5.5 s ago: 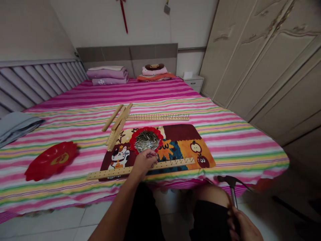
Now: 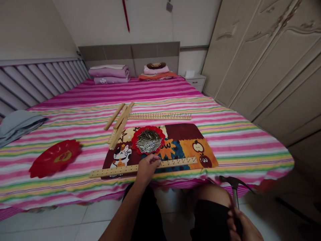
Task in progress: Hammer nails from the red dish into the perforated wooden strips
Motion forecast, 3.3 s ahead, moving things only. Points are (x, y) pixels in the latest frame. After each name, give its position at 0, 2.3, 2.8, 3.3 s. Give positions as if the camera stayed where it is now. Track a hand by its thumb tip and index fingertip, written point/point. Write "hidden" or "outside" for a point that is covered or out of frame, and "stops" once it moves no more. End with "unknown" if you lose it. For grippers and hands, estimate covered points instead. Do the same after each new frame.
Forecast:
claw hammer: (235, 195) hidden hidden (227, 189)
left hand: (161, 160)/(159, 159) (149, 144)/(147, 143) (148, 143)/(147, 142) (158, 156)/(156, 156)

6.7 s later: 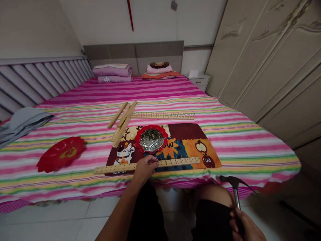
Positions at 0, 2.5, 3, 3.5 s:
left hand: (159, 162)/(157, 163) (151, 138)/(149, 138) (151, 150)/(150, 147) (156, 157)/(155, 155)

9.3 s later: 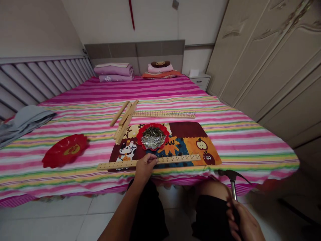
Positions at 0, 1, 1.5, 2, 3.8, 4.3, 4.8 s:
claw hammer: (233, 187) (193, 174) (211, 180) (228, 186) hidden hidden (222, 186)
left hand: (158, 159)/(157, 159) (158, 162)/(160, 161) (150, 143)/(152, 143) (150, 139)/(151, 140) (149, 153)/(151, 150) (152, 142)/(153, 144) (148, 143)/(149, 141)
right hand: (232, 197)/(227, 202) (195, 187)/(194, 197) unknown

